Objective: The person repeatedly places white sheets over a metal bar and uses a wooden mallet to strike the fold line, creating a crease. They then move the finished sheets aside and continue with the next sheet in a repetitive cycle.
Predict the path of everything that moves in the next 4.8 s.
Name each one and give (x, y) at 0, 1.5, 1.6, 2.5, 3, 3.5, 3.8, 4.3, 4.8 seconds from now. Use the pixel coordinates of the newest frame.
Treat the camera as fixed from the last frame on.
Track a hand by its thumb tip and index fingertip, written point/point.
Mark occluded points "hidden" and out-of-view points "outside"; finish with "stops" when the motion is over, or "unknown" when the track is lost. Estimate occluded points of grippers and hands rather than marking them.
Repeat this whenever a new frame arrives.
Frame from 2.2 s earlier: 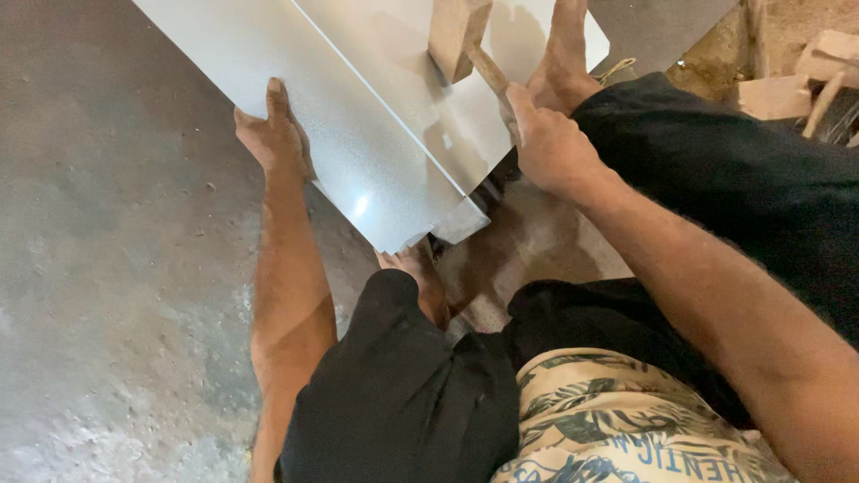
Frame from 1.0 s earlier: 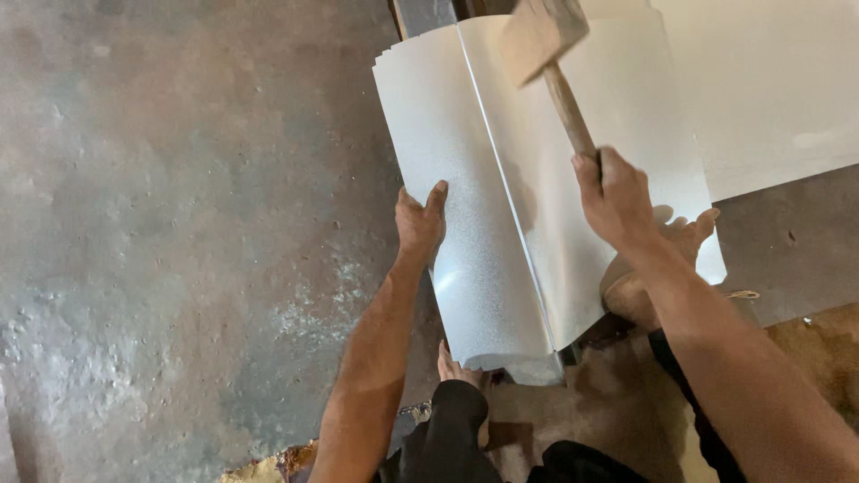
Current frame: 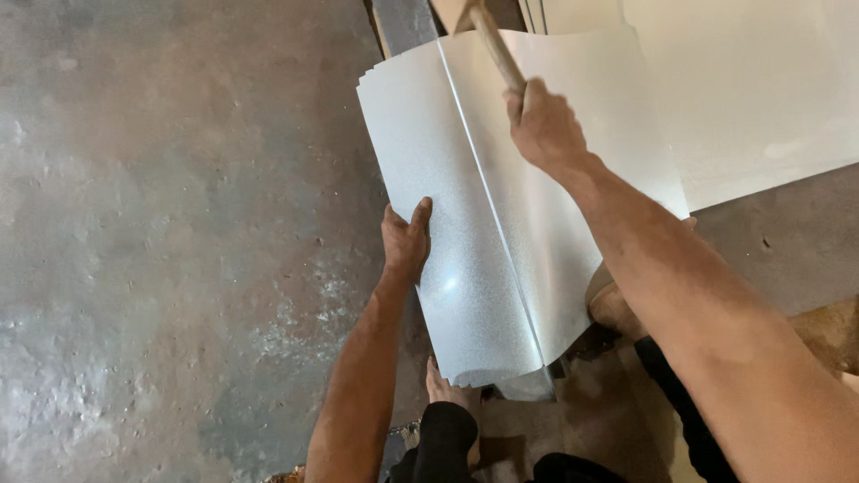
white creased metal sheet: (517, 201) (523, 198) (524, 198) (515, 226) (503, 246) (502, 248) (506, 232) (519, 193) (516, 198)
large pale wooden mallet: (483, 27) (508, 172) (530, 151) (560, 285) (628, 359) (602, 377) (600, 361) (576, 75) (505, 24)
left hand: (429, 200)/(415, 203) (426, 204)/(414, 205) (425, 205)/(414, 204) (421, 207)/(409, 208) (418, 209)/(410, 208) (414, 210)/(406, 207) (416, 210)/(407, 206) (425, 202)/(413, 203) (426, 201)/(417, 201)
right hand: (507, 90)/(524, 96) (555, 239)/(568, 247) (561, 255)/(575, 259) (592, 381)/(608, 382) (611, 434)/(625, 436) (621, 471)/(636, 478) (621, 451)/(633, 460) (587, 166)/(593, 179) (495, 65)/(510, 72)

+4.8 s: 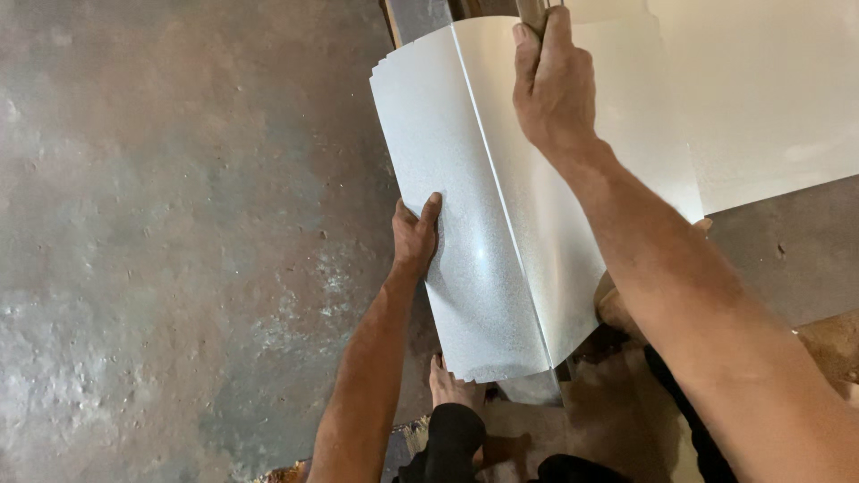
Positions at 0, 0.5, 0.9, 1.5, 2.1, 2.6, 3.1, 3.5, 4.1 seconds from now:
white creased metal sheet: (530, 195) (534, 196) (531, 198) (534, 188) (535, 190) (523, 211) (521, 230) (513, 247) (522, 209)
large pale wooden mallet: (532, 11) (493, 20) (537, 28) (522, 45) (524, 140) (614, 204) (577, 293) (640, 360) outside
left hand: (437, 195)/(427, 194) (438, 196)/(425, 197) (438, 198)/(427, 196) (438, 196)/(422, 197) (437, 198)/(426, 195) (435, 202)/(423, 200) (431, 205)/(418, 200) (425, 205)/(418, 204) (412, 185)/(395, 176)
right hand: (520, 54)/(534, 62) (538, 74)/(551, 84) (542, 99)/(554, 110) (551, 156)/(566, 169) (577, 228)/(587, 232) (606, 320)/(614, 309) (614, 403)/(631, 408) (644, 469)/(654, 473) (829, 384)/(813, 388)

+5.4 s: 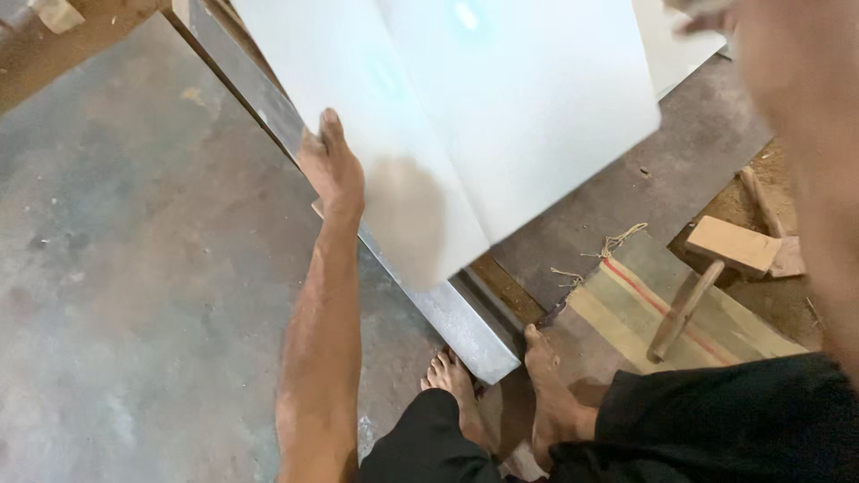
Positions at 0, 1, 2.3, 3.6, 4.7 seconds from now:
white creased metal sheet: (456, 101) (446, 259) (449, 252) (427, 206) (423, 199)
large pale wooden mallet: (718, 266) (640, 261) (480, 244) (364, 156) (377, 109)
left hand: (331, 116)/(339, 146) (333, 251)/(338, 261) (346, 249)/(349, 261) (353, 250)/(359, 262) (356, 250)/(351, 258)
right hand: outside (625, 352)/(632, 354) (500, 302)/(522, 297) (403, 192)/(420, 198) (394, 152)/(408, 155)

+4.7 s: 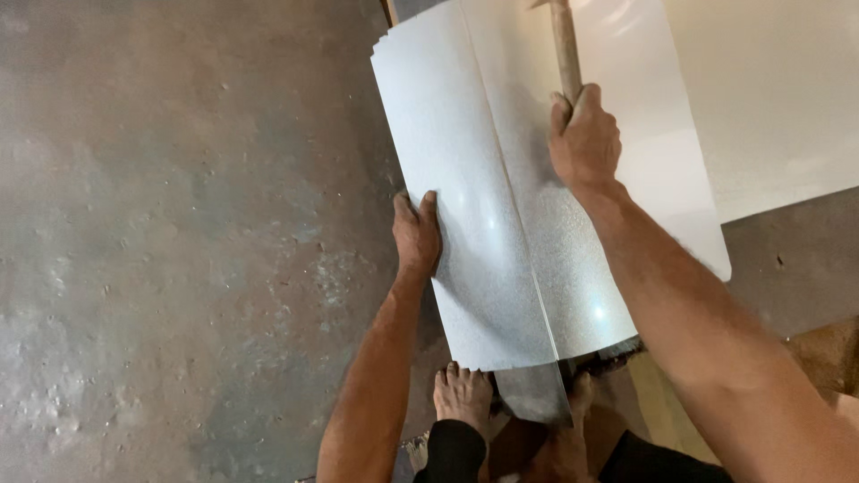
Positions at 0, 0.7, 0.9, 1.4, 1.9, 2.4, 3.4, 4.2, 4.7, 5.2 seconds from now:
white creased metal sheet: (544, 174) (553, 181) (560, 187) (604, 213) (533, 203) (535, 209) (494, 220) (396, 236) (377, 249) (378, 268)
large pale wooden mallet: (561, 20) (550, 103) (652, 181) (829, 349) stops
left hand: (430, 194)/(414, 194) (438, 205)/(401, 174) (470, 300)/(407, 272) (472, 322)/(460, 335) (303, 264)/(304, 267) (489, 352)/(487, 351) (434, 353)/(432, 349) (259, 354)/(249, 363) (241, 359)/(216, 353) (321, 304)/(323, 273)
right hand: (556, 102)/(568, 114) (570, 178)/(587, 177) (656, 265)/(665, 268) (684, 316)/(701, 306) (660, 298)/(664, 303) (607, 353)/(584, 349) (615, 339)/(597, 334) (589, 282)/(592, 265) (561, 337)/(564, 320) (546, 338)/(550, 321)

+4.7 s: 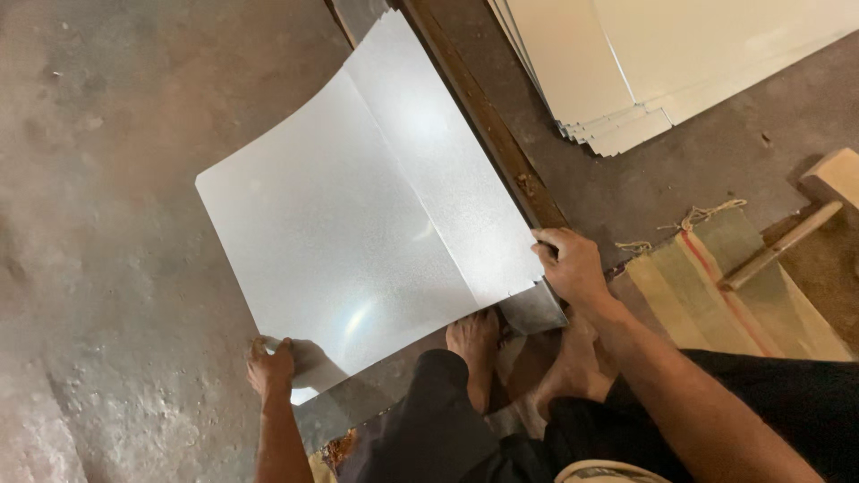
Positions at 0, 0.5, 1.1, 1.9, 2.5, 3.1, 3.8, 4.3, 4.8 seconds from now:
white creased metal sheet: (369, 215) (362, 220) (427, 211) (399, 215) (370, 200) (366, 212) (362, 226) (356, 217) (362, 201)
worn reddish wooden mallet: hidden outside outside outside (677, 219) (580, 265) (607, 259) (691, 187) (650, 182)
left hand: (289, 338)/(269, 337) (330, 264)/(326, 239) (448, 228)/(459, 200) (385, 204)/(388, 174) (480, 208)/(488, 189) unknown
right hand: (535, 246)/(534, 230) (525, 253)/(529, 240) outside outside (706, 298)/(689, 328) (623, 335)/(629, 339) (635, 308)/(641, 304) (666, 261)/(662, 276) (578, 253)/(581, 247)

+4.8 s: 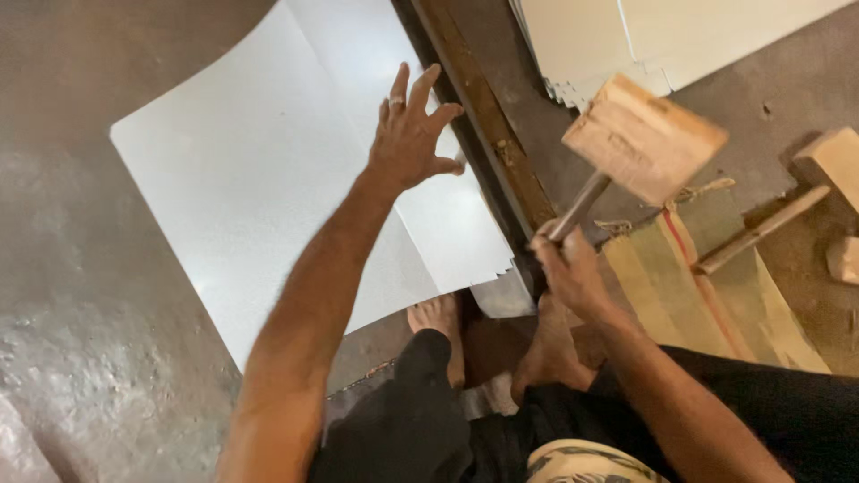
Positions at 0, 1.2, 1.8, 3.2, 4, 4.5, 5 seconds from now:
white creased metal sheet: (309, 174) (299, 193) (298, 191) (286, 187) (292, 192) (288, 185) (301, 187)
worn reddish wooden mallet: (624, 161) outside outside (493, 106) (596, 172) (618, 21) outside
left hand: (457, 174)/(456, 122) (464, 164)/(459, 111) (465, 167)/(459, 108) (466, 174)/(421, 82) stops
right hand: (543, 236)/(547, 229) outside/(471, 1) (486, 40)/(499, 57) (558, 184)/(568, 192) (596, 245)/(601, 251) (561, 154)/(566, 161) (516, 89)/(519, 112)

